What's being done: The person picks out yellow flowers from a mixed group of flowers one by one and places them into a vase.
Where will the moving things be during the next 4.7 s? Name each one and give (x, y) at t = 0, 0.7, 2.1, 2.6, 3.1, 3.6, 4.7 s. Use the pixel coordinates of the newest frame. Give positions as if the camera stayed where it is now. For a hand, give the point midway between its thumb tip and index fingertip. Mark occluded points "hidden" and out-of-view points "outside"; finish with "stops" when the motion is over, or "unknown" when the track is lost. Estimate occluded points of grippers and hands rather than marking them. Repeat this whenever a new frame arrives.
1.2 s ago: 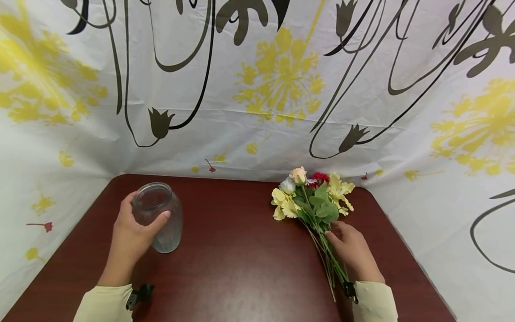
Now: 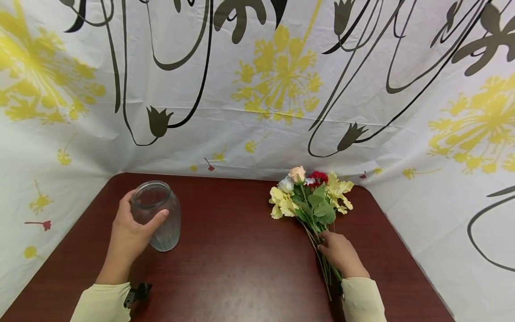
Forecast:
peach rose: (297, 174) (297, 174) (298, 173) (295, 167) (311, 155) (352, 154) (356, 194)
right hand: (323, 243) (326, 239) (324, 246) (330, 239) (342, 232) (375, 232) (391, 254)

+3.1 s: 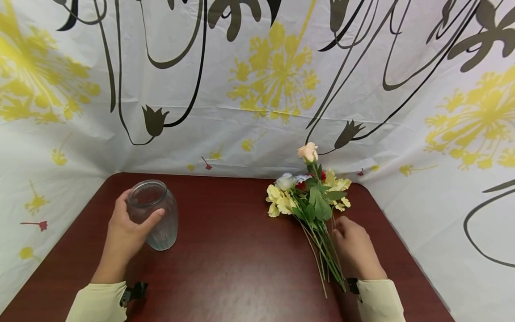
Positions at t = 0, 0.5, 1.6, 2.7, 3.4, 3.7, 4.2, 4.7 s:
peach rose: (308, 153) (349, 152) (354, 191) (354, 191) (354, 191) (354, 191) (354, 191) hidden
dark red flower with broad leaves: hidden (304, 186) (304, 186) (304, 186) (304, 184) (308, 182) (316, 174) (342, 171)
right hand: (340, 230) (373, 229) (388, 251) (337, 238) (336, 243) (338, 240) (344, 235) (366, 232)

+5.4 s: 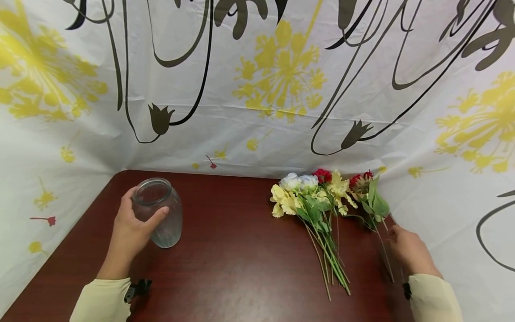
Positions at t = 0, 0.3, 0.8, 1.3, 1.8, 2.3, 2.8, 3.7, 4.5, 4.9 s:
dark red flower with broad leaves: (361, 181) (357, 191) stops
white rose: (291, 182) (291, 182) (291, 182) (291, 182) (291, 182) (290, 182) (289, 182) (311, 159) (363, 162) (365, 180)
right hand: (395, 236) (392, 243) (378, 239) (345, 245) (331, 249) (329, 253) (335, 252) (346, 241) (391, 242) (397, 252)

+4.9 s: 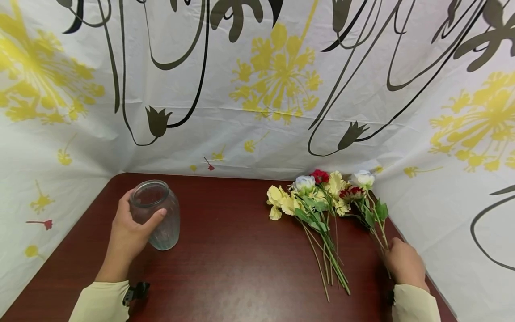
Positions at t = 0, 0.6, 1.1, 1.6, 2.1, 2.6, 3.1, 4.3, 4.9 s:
red carnation: (320, 176) (320, 176) (320, 176) (320, 176) (319, 174) (314, 170) (319, 163) (377, 170) (377, 172)
right hand: (395, 251) (390, 245) (352, 237) (341, 247) (343, 243) (348, 238) (356, 234) (408, 242) (402, 237)

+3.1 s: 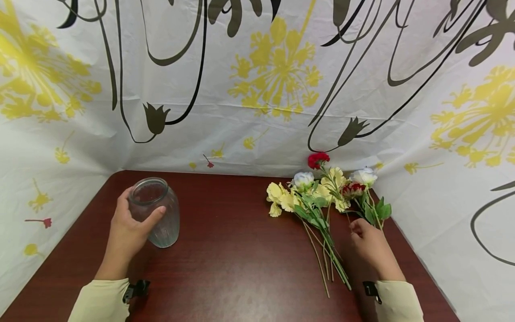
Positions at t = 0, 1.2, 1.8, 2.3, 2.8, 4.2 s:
red carnation: (319, 160) (377, 166) stops
leafy sprig with small white blossoms: hidden hidden (310, 207) (310, 207) (310, 207) (317, 193)
right hand: (357, 231) (408, 239) (402, 234) (357, 232) (338, 245) (351, 231)

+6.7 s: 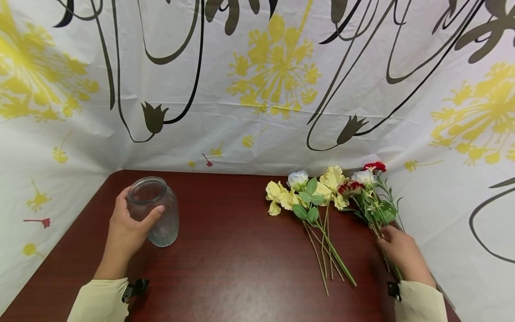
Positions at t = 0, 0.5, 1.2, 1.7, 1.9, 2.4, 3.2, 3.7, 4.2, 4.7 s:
pale blue rose: (298, 180) (298, 180) (297, 181) (302, 169) (309, 162) (354, 151) (382, 166) stops
right hand: (385, 235) (343, 244) (339, 252) (343, 246) (348, 241) (380, 234) (404, 243) (388, 231) (349, 215) (333, 207)

